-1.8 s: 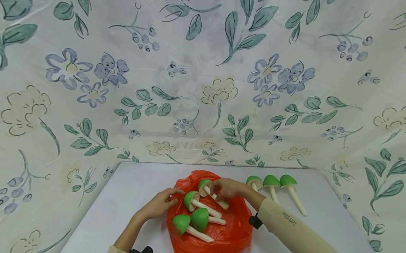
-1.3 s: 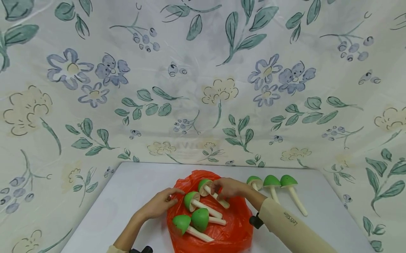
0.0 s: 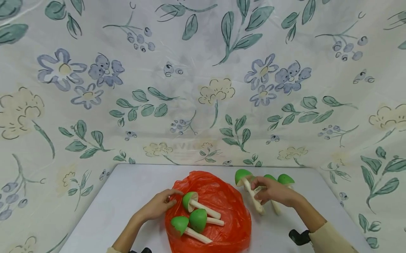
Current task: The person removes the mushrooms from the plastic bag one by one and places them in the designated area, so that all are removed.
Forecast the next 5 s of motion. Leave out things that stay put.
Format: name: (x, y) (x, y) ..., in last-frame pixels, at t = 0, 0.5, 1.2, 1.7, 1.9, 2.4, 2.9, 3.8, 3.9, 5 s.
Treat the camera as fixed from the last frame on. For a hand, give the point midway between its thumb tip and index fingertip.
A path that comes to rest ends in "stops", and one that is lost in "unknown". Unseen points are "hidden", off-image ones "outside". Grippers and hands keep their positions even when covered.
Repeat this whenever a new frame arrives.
green-capped toy mushroom: (247, 186) (271, 191) (297, 181) (306, 182) (306, 183) (305, 188) stops
right hand: (242, 192) (266, 196) (290, 187) (295, 188) (296, 188) (297, 191) (300, 192) (296, 184) (292, 182) (223, 194)

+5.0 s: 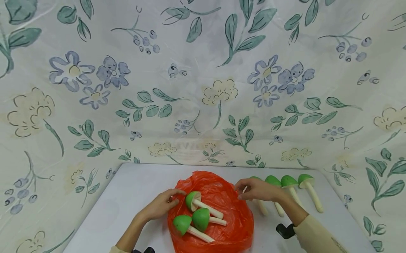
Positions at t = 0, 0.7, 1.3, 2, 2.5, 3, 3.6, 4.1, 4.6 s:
green-capped toy mushroom: (207, 219) (207, 219) (207, 219) (206, 219) (206, 220) (205, 219) (210, 212) (221, 202) (233, 197)
right hand: (225, 193) (211, 207) (204, 212) (205, 220) (204, 219) (203, 216) (209, 212) (220, 202) (233, 198)

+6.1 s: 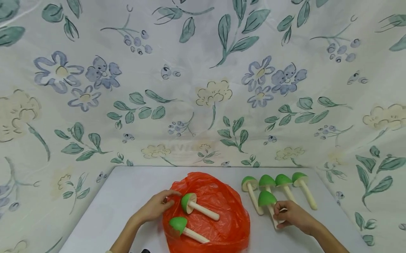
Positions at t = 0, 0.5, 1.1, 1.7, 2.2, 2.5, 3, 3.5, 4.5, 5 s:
green-capped toy mushroom: (270, 207) (273, 209) (273, 210) (271, 212) (273, 216) stops
right hand: (263, 214) (266, 220) (267, 223) (267, 226) (271, 230) (270, 228) (268, 236) (245, 226) (205, 200) (198, 210)

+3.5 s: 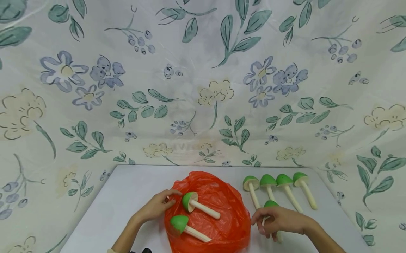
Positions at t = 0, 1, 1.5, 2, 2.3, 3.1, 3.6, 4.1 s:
green-capped toy mushroom: (197, 205) (197, 205) (197, 205) (198, 206) (200, 205) (207, 204) (219, 192) (232, 182)
right hand: (246, 224) (207, 199) (199, 209) (199, 211) (200, 211) (207, 210) (216, 200) (228, 191)

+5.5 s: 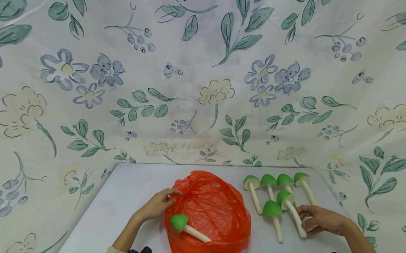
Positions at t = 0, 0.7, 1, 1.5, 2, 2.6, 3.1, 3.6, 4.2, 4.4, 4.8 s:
right hand: (285, 218) (289, 219) (291, 218) (282, 200) (250, 194) (217, 199) (199, 207) (193, 226) (193, 236) (193, 235) (194, 228)

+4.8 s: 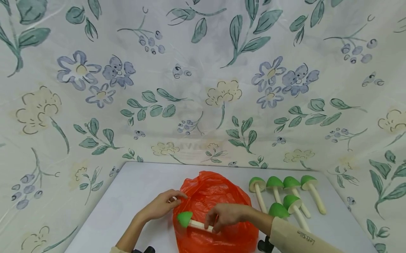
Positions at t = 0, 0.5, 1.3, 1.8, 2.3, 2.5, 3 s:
green-capped toy mushroom: (193, 223) (194, 224) (212, 203) (240, 190) (272, 183) (285, 186) (311, 196)
left hand: (175, 199) (175, 200) (170, 197) (173, 197) (173, 192) stops
right hand: (199, 227) (202, 226) (220, 211) (244, 204) (272, 200) (283, 202) (308, 213)

